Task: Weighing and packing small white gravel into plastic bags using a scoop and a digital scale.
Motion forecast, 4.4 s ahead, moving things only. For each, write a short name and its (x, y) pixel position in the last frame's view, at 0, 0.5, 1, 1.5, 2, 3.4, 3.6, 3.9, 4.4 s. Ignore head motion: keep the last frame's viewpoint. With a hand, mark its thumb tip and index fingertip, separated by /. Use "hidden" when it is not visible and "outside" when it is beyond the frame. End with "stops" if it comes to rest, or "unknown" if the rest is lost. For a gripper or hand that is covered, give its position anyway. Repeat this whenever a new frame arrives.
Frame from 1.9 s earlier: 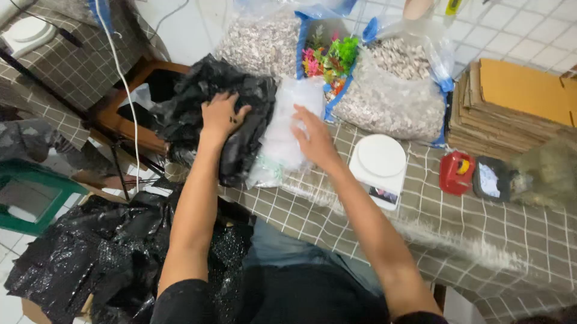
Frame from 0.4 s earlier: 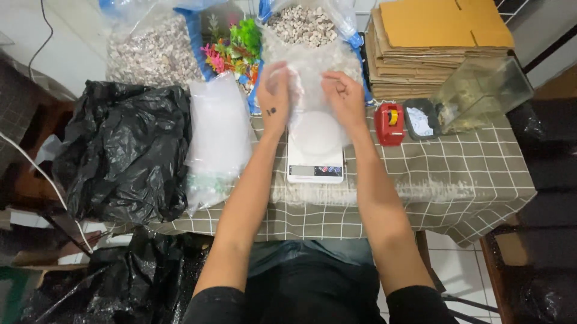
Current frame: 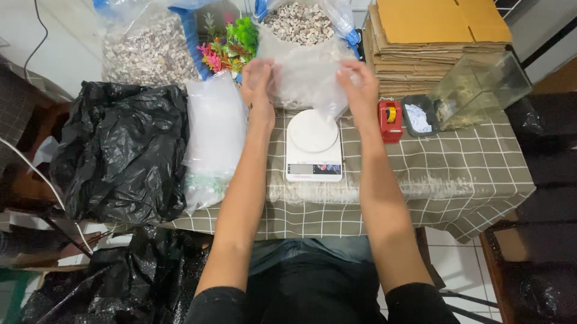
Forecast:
small clear plastic bag: (308, 83) (297, 63) (280, 42) (301, 48) (304, 63) (308, 66) (309, 72) (306, 71) (310, 73)
left hand: (268, 66)/(258, 62) (245, 64)/(250, 81) (264, 71)/(256, 82) (317, 89)/(321, 80) (316, 94)/(320, 87) (311, 93)/(297, 81) (302, 83)/(296, 73) (293, 80)/(289, 67) (310, 93)/(307, 81)
right hand: (338, 74)/(341, 65) (345, 70)/(345, 67) (331, 71)/(343, 54) (327, 79)/(333, 59) (325, 85)/(327, 78) (322, 80)/(327, 72) (319, 85)/(328, 75) (309, 93)/(319, 81) (321, 80)/(333, 79)

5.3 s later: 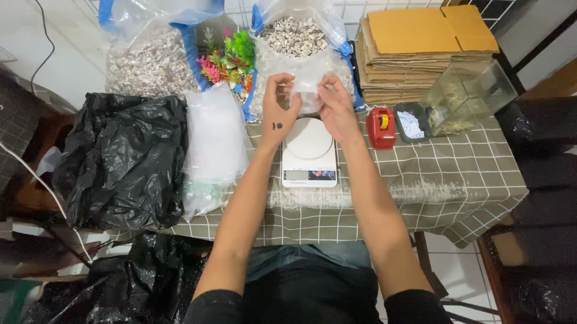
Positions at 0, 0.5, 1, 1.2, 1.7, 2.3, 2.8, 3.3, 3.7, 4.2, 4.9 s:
small clear plastic bag: (307, 88) (301, 98) (301, 98) (303, 99) (302, 100) (308, 91) (296, 77) (273, 27) (271, 25) (267, 23) (273, 31)
pale pink plastic scoop: hidden hidden hidden hidden hidden hidden outside outside outside (325, 25) (319, 36)
left hand: (298, 96)/(293, 80) (295, 99)/(293, 83) (289, 91)/(284, 81) (296, 100)/(292, 87) (289, 93)/(294, 93) (299, 99)/(305, 98) (293, 81)/(297, 78) (271, 20)/(268, 25) (264, 30)/(270, 18) (272, 22)/(263, 30) (269, 30)/(272, 30)
right hand: (317, 88)/(322, 83) (309, 90)/(314, 84) (305, 98)/(313, 82) (311, 88)/(322, 83) (315, 91)/(304, 96) (322, 93)/(315, 91) (305, 82)/(302, 69) outside outside outside (325, 7)/(322, 14)

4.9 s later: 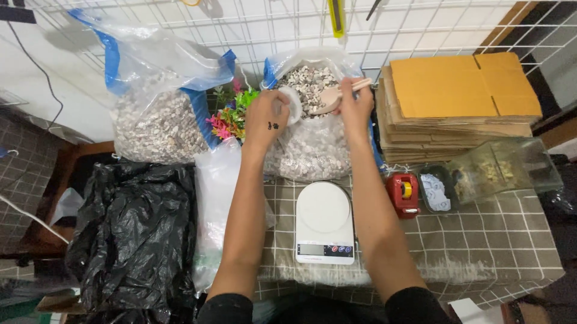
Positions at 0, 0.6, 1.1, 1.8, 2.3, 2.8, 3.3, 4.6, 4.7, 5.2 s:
pale pink plastic scoop: (337, 94) (343, 80) (308, 94) (334, 89) (341, 88) (329, 84) (310, 92) (321, 91) (325, 91) (329, 95)
left hand: (284, 105)/(287, 104) (284, 101)/(294, 97) (286, 103)/(293, 93) (280, 102)/(287, 89) (279, 97)/(286, 89) (284, 95)/(292, 85) (284, 98)/(291, 87) (276, 99)/(283, 91) stops
right hand: (345, 80)/(342, 85) (363, 63)/(357, 71) (304, 85)/(305, 83) (343, 81)/(337, 85) (363, 76)/(352, 84) (348, 67)/(339, 76) (315, 78)/(313, 85) (321, 82)/(327, 85) (331, 79)/(335, 83) (337, 82)/(342, 89)

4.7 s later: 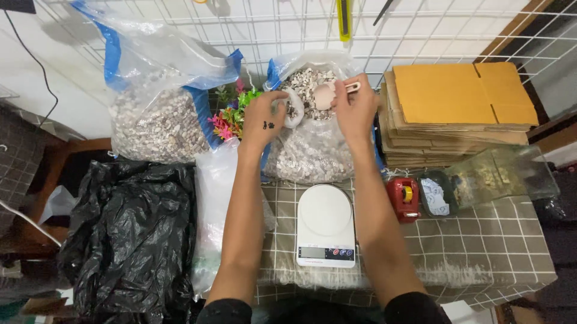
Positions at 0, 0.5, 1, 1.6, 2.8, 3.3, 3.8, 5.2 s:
small clear plastic bag: (291, 109) (293, 108) (293, 111) (306, 107) (303, 109) (300, 106) (299, 107) (304, 101)
pale pink plastic scoop: (329, 94) (332, 98) (320, 101) (349, 84) (316, 90) (320, 82) (336, 79) (325, 95)
left hand: (281, 101)/(288, 92) (284, 101)/(290, 94) (286, 103)/(291, 95) (297, 103)/(306, 92) (293, 102)/(301, 89) (288, 103)/(296, 90) (288, 104)/(294, 93) (289, 96)/(302, 85)
right hand: (338, 82)/(341, 86) (342, 86)/(347, 93) (314, 102)/(321, 105) (355, 83)/(360, 90) (331, 79)/(332, 86) (336, 73)/(333, 78) (350, 76)/(348, 73) (334, 105)/(335, 108)

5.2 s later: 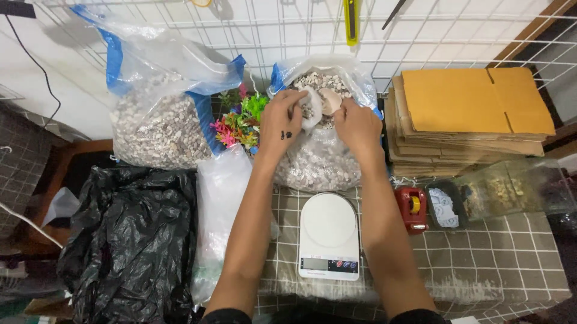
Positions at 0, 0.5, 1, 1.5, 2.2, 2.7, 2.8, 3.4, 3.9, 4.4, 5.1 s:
small clear plastic bag: (309, 109) (304, 109) (305, 114) (304, 113) (299, 110) (280, 104) (278, 104) (299, 110) (301, 111) (304, 103) (310, 100)
pale pink plastic scoop: (331, 102) (344, 105) (324, 98) (317, 99) (358, 93) (303, 94) (303, 94) (350, 93) (344, 104) (342, 95) (357, 80)
left hand: (294, 104)/(307, 92) (293, 102)/(301, 90) (291, 108)/(303, 91) (289, 109)/(300, 91) (283, 114)/(299, 95) (260, 104)/(270, 80) (258, 102)/(268, 77) (292, 116)/(299, 82) (290, 112)/(304, 101) (298, 110)/(305, 90) (298, 101)/(305, 87)
right hand: (340, 112)/(341, 116) (359, 109)/(359, 116) (337, 100)/(340, 110) (322, 104)/(326, 101) (373, 84)/(371, 92) (308, 95)/(311, 98) (314, 120)/(303, 100) (370, 98)/(362, 95) (348, 107)/(351, 112) (355, 86)/(348, 92) (385, 75)/(378, 76)

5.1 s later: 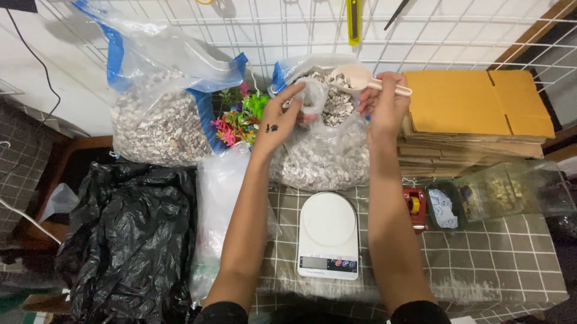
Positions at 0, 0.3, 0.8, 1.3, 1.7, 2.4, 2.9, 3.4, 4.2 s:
small clear plastic bag: (312, 98) (311, 100) (307, 106) (307, 109) (306, 102) (301, 107) (307, 106) stops
pale pink plastic scoop: (359, 79) (345, 82) (327, 89) (322, 94) (345, 81) (331, 95) (345, 91) stops
left hand: (300, 99)/(308, 85) (299, 99)/(308, 83) (309, 102)/(316, 80) (303, 106)/(311, 86) (291, 98)/(301, 86) (286, 100)/(299, 95) (296, 106)/(310, 91) (297, 105)/(308, 77) (304, 102)/(307, 74)
right hand: (388, 74)/(380, 76) (371, 74)/(365, 77) (340, 78)/(339, 86) (332, 82)/(330, 95) (369, 70)/(357, 80) (339, 87)/(334, 94) (372, 82)/(358, 87) (375, 66)/(358, 78) (371, 71)/(358, 83)

